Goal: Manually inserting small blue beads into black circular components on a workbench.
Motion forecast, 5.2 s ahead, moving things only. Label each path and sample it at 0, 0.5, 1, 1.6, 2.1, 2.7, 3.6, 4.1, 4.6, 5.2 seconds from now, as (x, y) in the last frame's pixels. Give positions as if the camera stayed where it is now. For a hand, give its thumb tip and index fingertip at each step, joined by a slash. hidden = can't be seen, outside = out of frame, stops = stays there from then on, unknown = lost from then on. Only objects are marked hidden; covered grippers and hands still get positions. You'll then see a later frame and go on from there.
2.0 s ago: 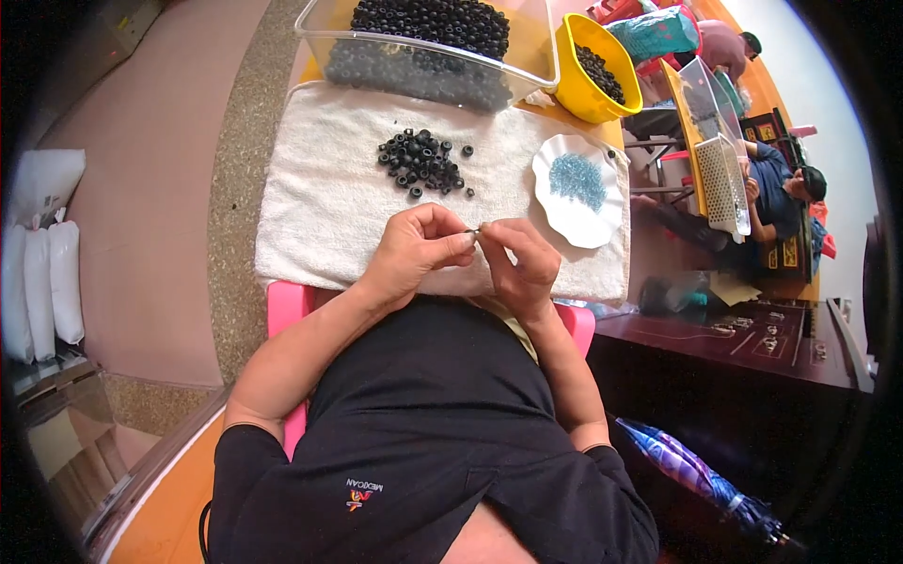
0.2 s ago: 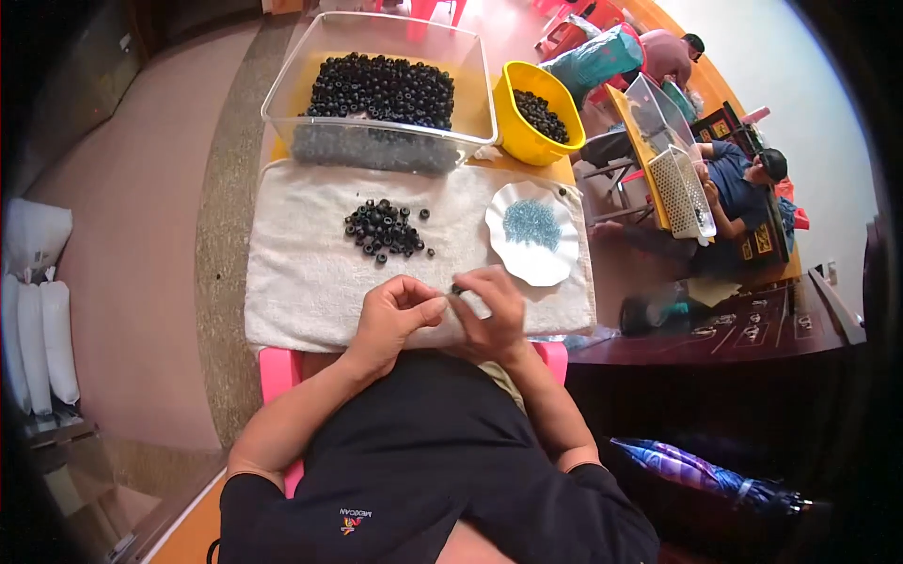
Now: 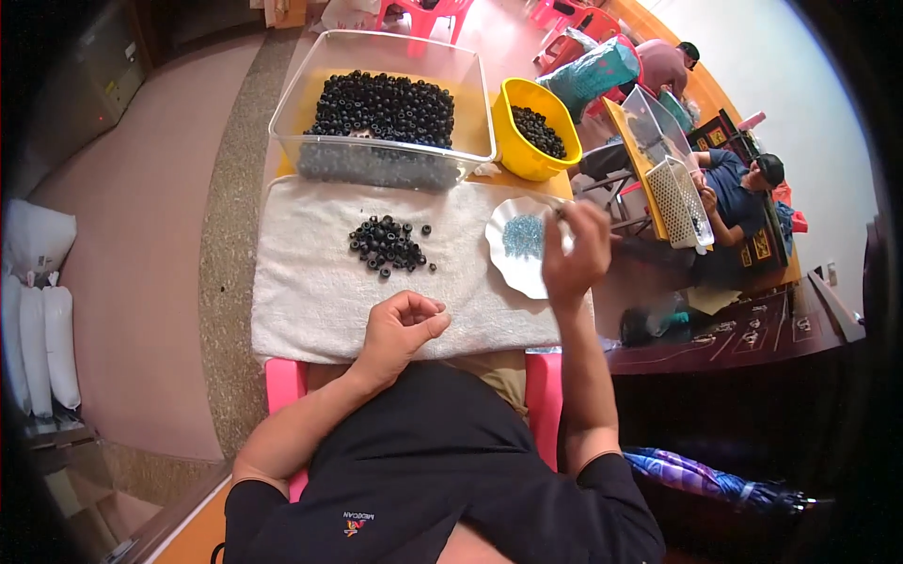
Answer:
black ring component: hidden hidden hidden (426, 261) (430, 295) (438, 306) (443, 312) (443, 313) (443, 313) (456, 312)
left hand: (442, 319)/(435, 314) (443, 321)/(436, 314) (448, 322)/(442, 316) (446, 317)/(442, 313) (429, 298)/(426, 291) (430, 303)/(427, 300) (436, 312)/(438, 309) (437, 313)/(437, 310) (437, 313)/(438, 310) (455, 311)/(454, 313)
right hand: (553, 216)/(565, 207) (544, 186)/(547, 178) (441, 277)/(440, 263) (428, 271)/(432, 255) (433, 309)/(428, 288) (439, 317)/(438, 301) (532, 260)/(534, 253) stops

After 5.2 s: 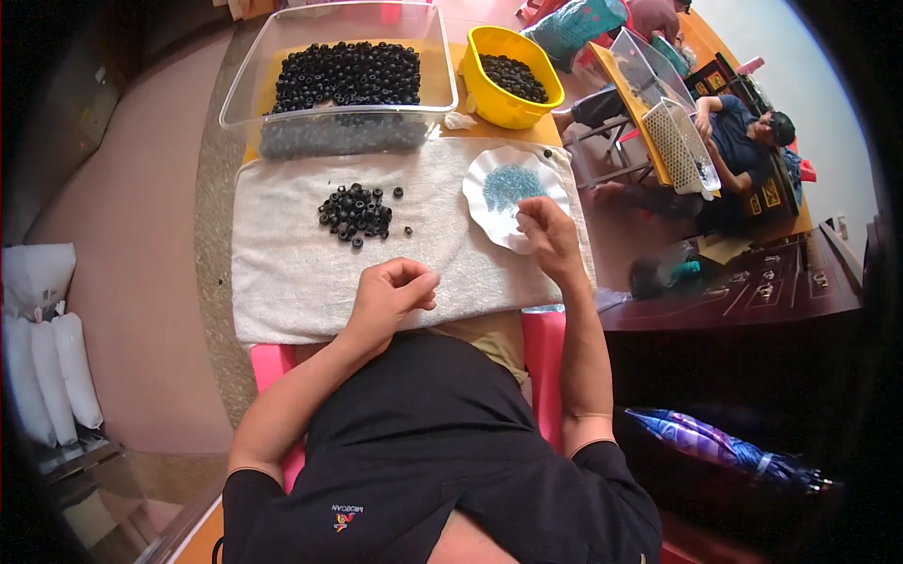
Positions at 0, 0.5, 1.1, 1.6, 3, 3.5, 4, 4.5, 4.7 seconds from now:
black ring component: (436, 276) (514, 224) (512, 224) (513, 218) (469, 280) (461, 288) (442, 281) (423, 279) (420, 277)
small blue bead: (519, 213) (518, 217) (513, 221) (512, 216) (469, 279) hidden hidden hidden hidden
left hand: (434, 276)/(434, 278) (513, 229)/(514, 226) (508, 226)/(506, 228) (511, 219)/(509, 223) (461, 286)/(463, 280) (454, 288)/(454, 281) (437, 280)/(436, 275) (414, 280)/(410, 275) (411, 279)/(408, 274)
right hand: (521, 218)/(521, 211) (520, 223)/(521, 213) (518, 223)/(508, 232) (515, 225)/(512, 218) (477, 284)/(473, 279) (466, 292)/(462, 286) (452, 292)/(443, 275) (422, 234)/(422, 231) (416, 239)/(413, 233)

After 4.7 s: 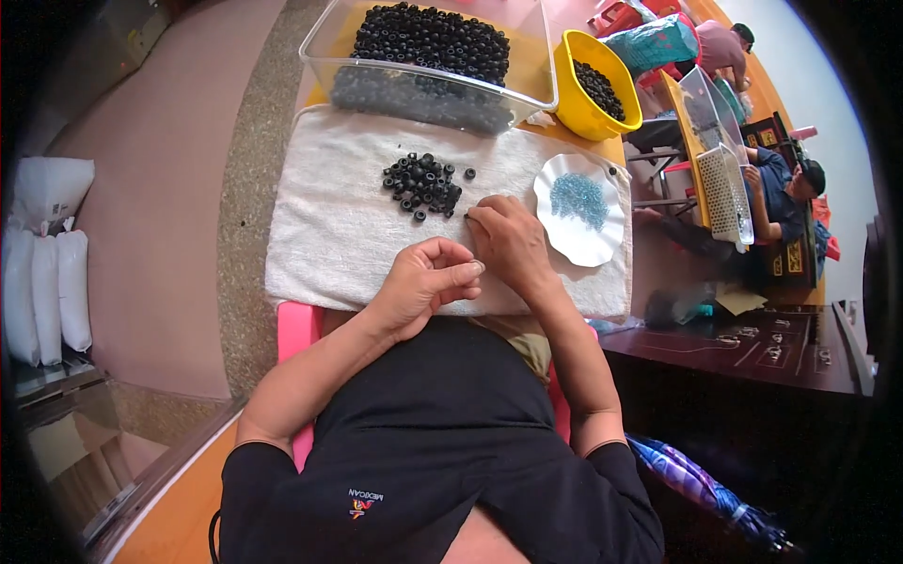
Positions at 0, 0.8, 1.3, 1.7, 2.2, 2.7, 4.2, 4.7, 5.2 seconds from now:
black ring component: (481, 265) (475, 263) (472, 253) (473, 260) (476, 272) (474, 258) (478, 271) (623, 153) hidden
small black cap insert: (467, 216) (474, 235) (479, 249) (474, 257) (477, 270) (475, 257) (482, 272) (625, 153) hidden
right hand: (478, 224)/(476, 217) (480, 238)/(469, 225) (488, 254)/(481, 247) (482, 264)/(475, 256) (483, 271)/(476, 268) (484, 268)/(486, 248) (474, 281)/(484, 260) (616, 157)/(626, 148) (561, 153)/(561, 140)

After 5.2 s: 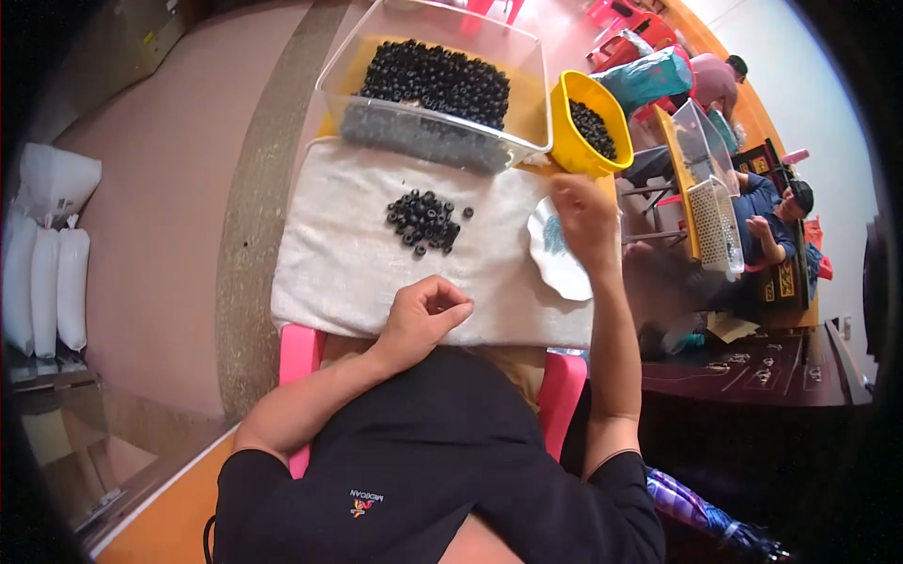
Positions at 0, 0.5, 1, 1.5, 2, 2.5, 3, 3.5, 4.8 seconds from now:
black ring component: (419, 251) (419, 251) (419, 251) (448, 249) (461, 286) (463, 296) (461, 295) (465, 300) (467, 299)
left hand: (467, 307)/(463, 304) (470, 308)/(465, 307) (469, 310)/(465, 306) (456, 293)/(450, 288) (456, 290)/(456, 283) (451, 295)/(453, 287) (454, 300)/(455, 289) (459, 307)/(462, 295) (461, 304)/(463, 294)
right hand: (556, 195)/(557, 182) (463, 255)/(462, 239) (440, 264)/(436, 247) (453, 265)/(453, 247) (464, 299)/(469, 285) (458, 306)/(464, 289) (511, 297)/(517, 278) (579, 267)/(580, 264) (571, 276)/(569, 272)

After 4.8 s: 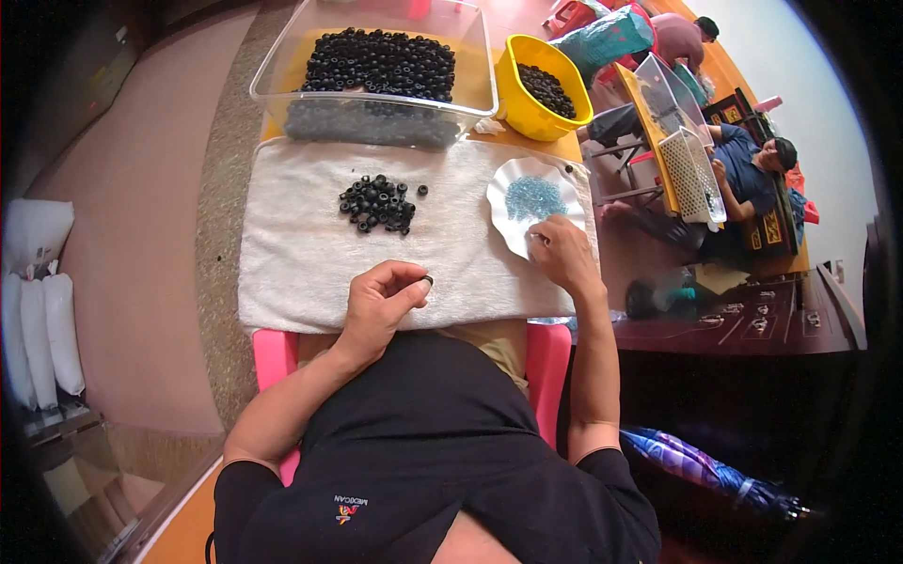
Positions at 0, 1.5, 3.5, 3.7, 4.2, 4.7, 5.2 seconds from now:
black ring component: (427, 279) (442, 299) (429, 279) (429, 278) (426, 274) (433, 281) (440, 291)
small black cap insert: hidden hidden hidden hidden (433, 261) (435, 278) (442, 289)
left hand: (423, 286)/(425, 275) (439, 302)/(435, 293) (427, 285)/(424, 278) (426, 286)/(424, 279) (425, 280)/(423, 275) (429, 286)/(430, 276) (436, 295)/(431, 286)
right hand: (539, 240)/(538, 236) (448, 307)/(446, 299) (425, 247)/(415, 235) (424, 247)/(415, 237) (442, 263)/(434, 259) (444, 277)/(435, 272) (449, 290)/(444, 288)

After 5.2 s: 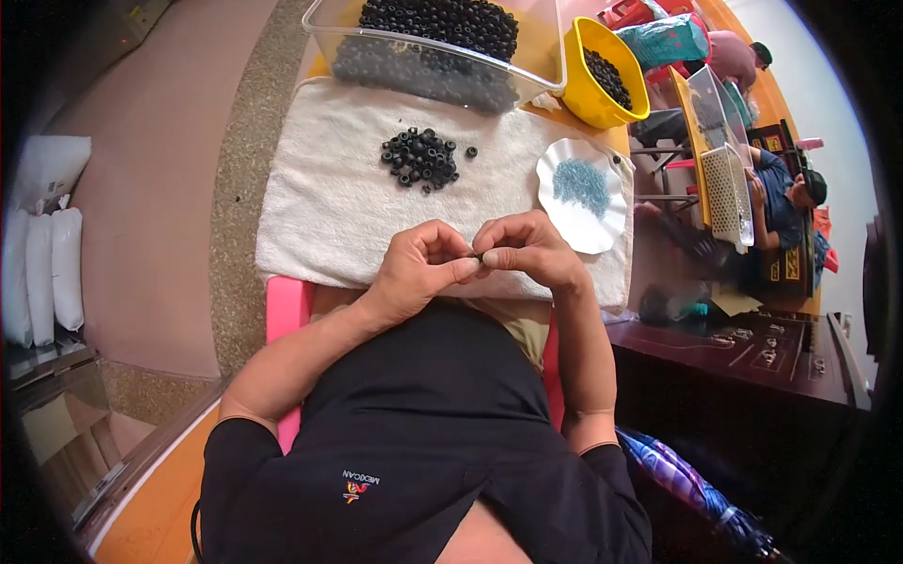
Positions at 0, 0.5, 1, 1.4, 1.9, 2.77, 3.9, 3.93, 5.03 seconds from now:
left hand: (473, 264)/(468, 253) (466, 255)/(459, 247) (468, 257)/(457, 247) (468, 261)/(456, 253) (472, 260)/(463, 254) (470, 251)/(464, 248) (468, 246)/(461, 247) (467, 245)/(460, 245) (452, 240)/(453, 233)
right hand: (487, 261)/(481, 258) (481, 256)/(481, 242) (471, 262)/(484, 236) (472, 266)/(481, 243) (482, 261)/(494, 237) (528, 162)/(530, 151) (471, 184)/(467, 170) (474, 184)/(470, 171) (463, 250)/(470, 232)

